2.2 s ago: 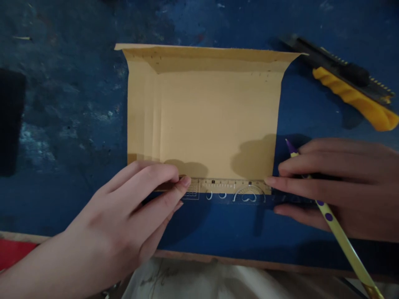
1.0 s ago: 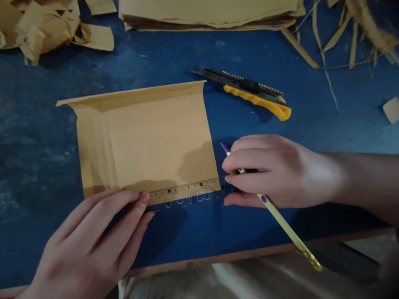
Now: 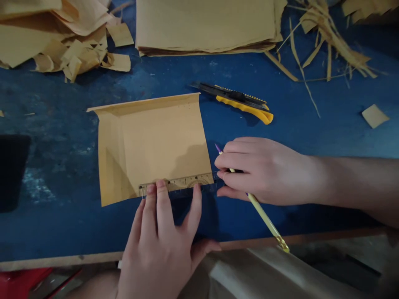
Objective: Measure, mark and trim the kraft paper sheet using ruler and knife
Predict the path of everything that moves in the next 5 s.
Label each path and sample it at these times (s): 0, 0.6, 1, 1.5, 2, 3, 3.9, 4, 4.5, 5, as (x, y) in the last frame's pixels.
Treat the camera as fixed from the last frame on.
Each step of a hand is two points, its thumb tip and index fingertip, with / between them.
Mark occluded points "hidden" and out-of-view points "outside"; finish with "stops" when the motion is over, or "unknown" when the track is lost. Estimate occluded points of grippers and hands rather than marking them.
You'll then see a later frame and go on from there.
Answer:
yellow pencil with purple dots: (252, 199) (252, 197) (270, 202) (239, 165) (235, 176) (235, 175) (233, 172) (234, 172) (236, 171) (240, 172)
left hand: (208, 231)/(197, 187) (227, 245)/(214, 189) (222, 243)/(214, 190) (195, 211)/(211, 187) (196, 205)/(206, 179) (198, 205)/(204, 179) (196, 205)/(205, 180) stops
right hand: (217, 189)/(227, 180) (218, 187)/(230, 181) (225, 205)/(228, 186) (203, 167)/(206, 178) (206, 174)/(212, 182) (207, 175)/(214, 179) (207, 172)/(214, 178) (207, 172)/(213, 178) (209, 174)/(215, 176) (213, 173)/(218, 176)

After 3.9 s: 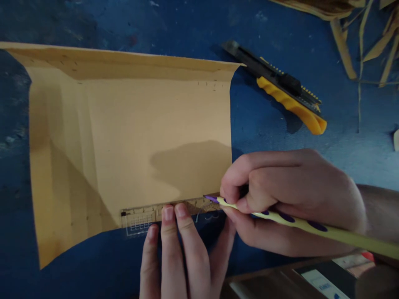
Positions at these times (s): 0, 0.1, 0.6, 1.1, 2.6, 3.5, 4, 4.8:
yellow pencil with purple dots: (302, 223) (303, 223) (309, 223) (311, 222) (310, 215) (314, 218) (314, 215) (315, 214)
right hand: (235, 199)/(263, 225) (234, 198)/(260, 224) (237, 201)/(267, 224) (242, 199)/(268, 221) (242, 195)/(270, 218) (240, 199)/(273, 217) (241, 194)/(270, 213) (244, 195)/(276, 214)

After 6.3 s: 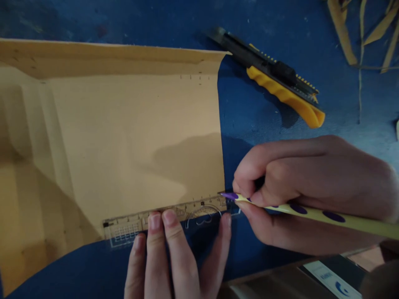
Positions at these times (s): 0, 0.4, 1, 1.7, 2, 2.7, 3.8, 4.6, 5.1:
clear plastic ruler: hidden hidden (180, 214) (192, 219) (189, 200) (180, 156) (186, 158) (173, 155) (181, 154)
yellow pencil with purple dots: (315, 214) (316, 214) (361, 211) hidden (308, 55) (289, 30) (254, 51) (219, 42) (207, 58)
right hand: (241, 194)/(276, 218) (244, 195)/(272, 216) (254, 197)/(304, 219) unknown

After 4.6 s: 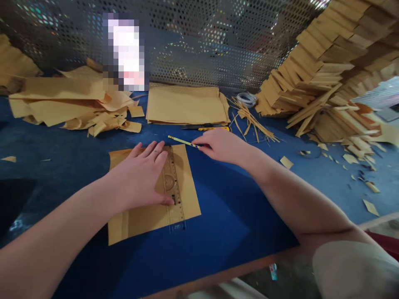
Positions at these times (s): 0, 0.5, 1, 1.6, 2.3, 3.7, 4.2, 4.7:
clear plastic ruler: (173, 189) (177, 188) (180, 189) (183, 189) (184, 188) (186, 184) stops
yellow pencil with purple dots: (189, 144) (185, 150) (194, 180) (193, 178) (193, 178) (194, 180) stops
left hand: (173, 201)/(167, 152) (179, 199)/(173, 152) (185, 207)/(176, 154) (190, 207)/(179, 153) (190, 214)/(179, 152) (192, 208)/(182, 150) (192, 211)/(182, 151) (193, 213)/(183, 151)
right hand: (200, 147)/(193, 145) (196, 159)/(192, 157) (196, 184)/(201, 182) (194, 176)/(180, 144) (193, 183)/(179, 148) (193, 183)/(182, 154) stops

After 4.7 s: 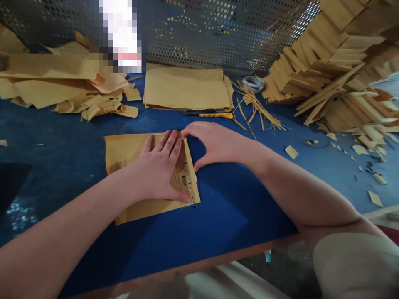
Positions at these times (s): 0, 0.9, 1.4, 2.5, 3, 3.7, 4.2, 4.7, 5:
yellow pencil with purple dots: (194, 168) (194, 168) (194, 168) (192, 163) (191, 162) (189, 153) (189, 151) (189, 157) (190, 161)
right hand: (192, 171)/(181, 141) (192, 168)/(185, 143) (192, 170)/(184, 145) (192, 170)/(183, 142) (190, 168)/(180, 137) (188, 157)/(177, 131) (188, 154)/(177, 130) (190, 163)/(177, 139) (192, 168)/(178, 142)

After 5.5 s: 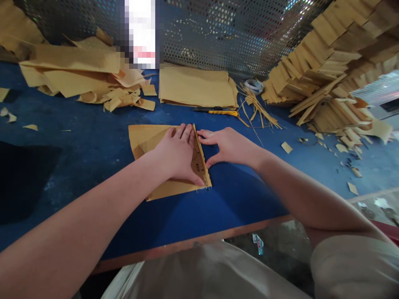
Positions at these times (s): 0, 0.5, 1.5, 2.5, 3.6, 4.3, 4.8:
yellow pencil with purple dots: (204, 161) (206, 172) (209, 177) (209, 177) (210, 180) (220, 176) (225, 143)
right hand: (206, 167)/(193, 143) (209, 180)/(194, 153) (212, 171)/(206, 148) (200, 135)/(200, 134) (205, 148)/(207, 151) (219, 167)/(212, 165) (210, 125)/(209, 124)

